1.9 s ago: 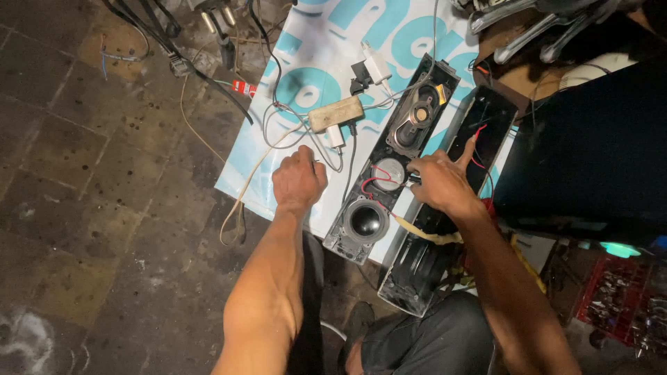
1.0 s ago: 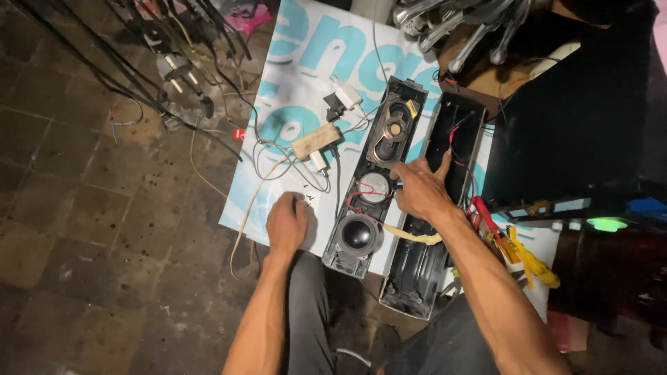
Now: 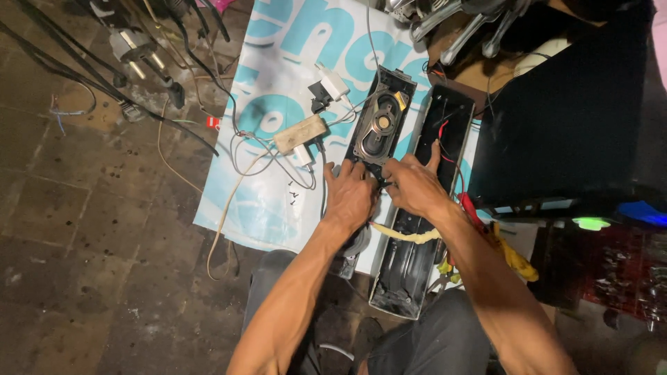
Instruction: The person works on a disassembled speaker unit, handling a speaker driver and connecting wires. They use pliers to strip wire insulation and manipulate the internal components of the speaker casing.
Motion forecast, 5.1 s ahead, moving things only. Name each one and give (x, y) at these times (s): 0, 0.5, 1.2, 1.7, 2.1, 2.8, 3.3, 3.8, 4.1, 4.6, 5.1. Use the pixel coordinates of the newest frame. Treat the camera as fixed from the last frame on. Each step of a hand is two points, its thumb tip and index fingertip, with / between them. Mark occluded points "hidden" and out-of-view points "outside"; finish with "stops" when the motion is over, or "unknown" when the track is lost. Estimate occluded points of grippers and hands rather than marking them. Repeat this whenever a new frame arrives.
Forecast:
left hand: (372, 196)/(370, 190) (375, 189)/(375, 192) (373, 191)/(373, 192) (375, 189)/(374, 188) (375, 190)/(375, 187) (375, 190)/(375, 189) (375, 188)/(376, 186) (374, 189)/(375, 189) (373, 190)/(375, 187) (370, 189)/(373, 187) (372, 181)/(364, 175)
right hand: (388, 190)/(386, 176) (386, 188)/(385, 174) (387, 190)/(387, 180) (385, 186)/(387, 179) (379, 181)/(392, 180) (374, 183)/(392, 182) (384, 191)/(382, 180) (382, 186)/(392, 180) (384, 187)/(391, 182) (377, 182)/(384, 180) (393, 173)/(398, 171)

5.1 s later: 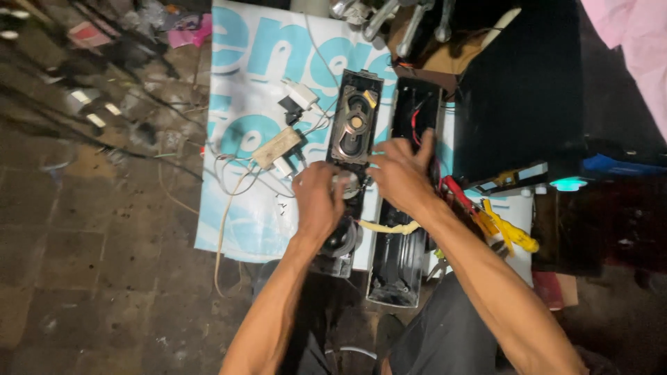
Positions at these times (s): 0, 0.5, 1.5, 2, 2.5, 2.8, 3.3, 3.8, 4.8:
round speaker driver with foam-wrapped wire: (340, 236) (335, 247) (335, 252) (318, 254) (321, 262) (322, 251) (318, 249) (317, 246) (315, 243)
left hand: (347, 180)/(338, 176) (347, 277)/(303, 242) (316, 247)/(308, 256) (299, 261)/(307, 246) (301, 271)/(312, 250) (318, 275)/(304, 242) (321, 275)/(300, 238) (325, 270)/(299, 237) (323, 268)/(298, 235)
right hand: (367, 169)/(373, 167) (419, 349)/(418, 334) (420, 326)/(412, 317) (416, 326)/(408, 318) (418, 326)/(411, 319) (418, 326)/(409, 319) (416, 325)/(408, 318) stops

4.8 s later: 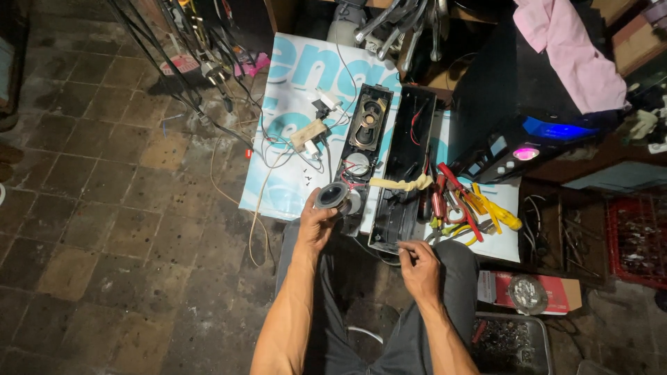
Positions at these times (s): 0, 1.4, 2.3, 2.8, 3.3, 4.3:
left hand: (336, 212)/(319, 191) (336, 212)/(321, 191) (337, 215)/(320, 191) (336, 212)/(320, 190) (337, 213)/(320, 192) (306, 188)/(328, 190)

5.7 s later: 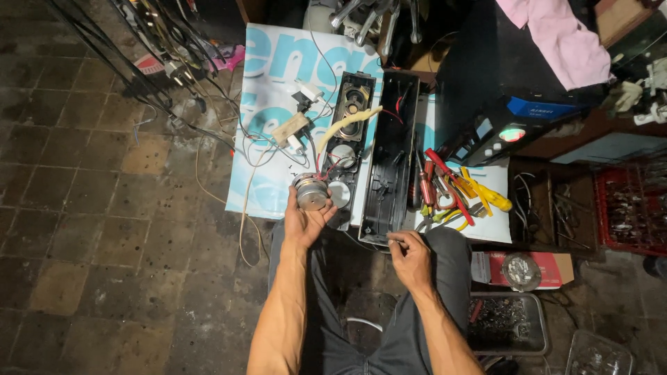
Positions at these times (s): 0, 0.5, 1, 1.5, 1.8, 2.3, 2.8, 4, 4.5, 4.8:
round speaker driver with foam-wrapped wire: (312, 193) (315, 194) (318, 196) (317, 195) (317, 194) (316, 192) (315, 192) (330, 195) stops
metal tweezers: hidden hidden hidden hidden hidden (454, 192) hidden (377, 197) (357, 197) (354, 198)
left hand: (289, 185)/(322, 189) (293, 186)/(326, 191) (297, 185)/(329, 192) (297, 185)/(329, 192) (297, 186)/(329, 192) (296, 187)/(325, 189) (298, 190)/(323, 190) (332, 207)/(314, 184) stops
right hand: (392, 243)/(388, 237) (392, 241)/(388, 237) (392, 242)/(388, 237) (393, 242)/(388, 237) (393, 242)/(389, 237) (448, 204)/(448, 200) (428, 171)/(432, 168) (365, 203)/(367, 195) (342, 197)/(340, 193) (339, 197)/(337, 195)

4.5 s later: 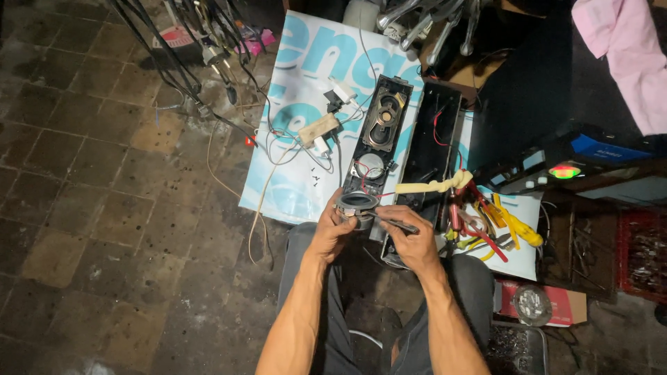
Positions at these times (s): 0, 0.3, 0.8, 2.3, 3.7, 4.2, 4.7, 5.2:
round speaker driver with foam-wrapped wire: (356, 207) (357, 206) (357, 206) (359, 219) (360, 221) (361, 219) stops
metal tweezers: (396, 222) (393, 224) (393, 224) (388, 232) (379, 233) (408, 244) (461, 244) (475, 239)
left hand: (357, 222)/(341, 191) (354, 219)/(341, 190) (356, 222)/(340, 190) (368, 234)/(340, 192) (376, 229)/(349, 199) (371, 233)/(339, 203) (373, 232)/(341, 204) (376, 232)/(342, 203)
right hand: (379, 219)/(377, 215) (377, 219)/(375, 217) (380, 218)/(377, 216) (374, 228)/(378, 221) (368, 227)/(370, 225) (400, 240)/(402, 234) (469, 247)/(465, 241) (488, 242)/(481, 234)

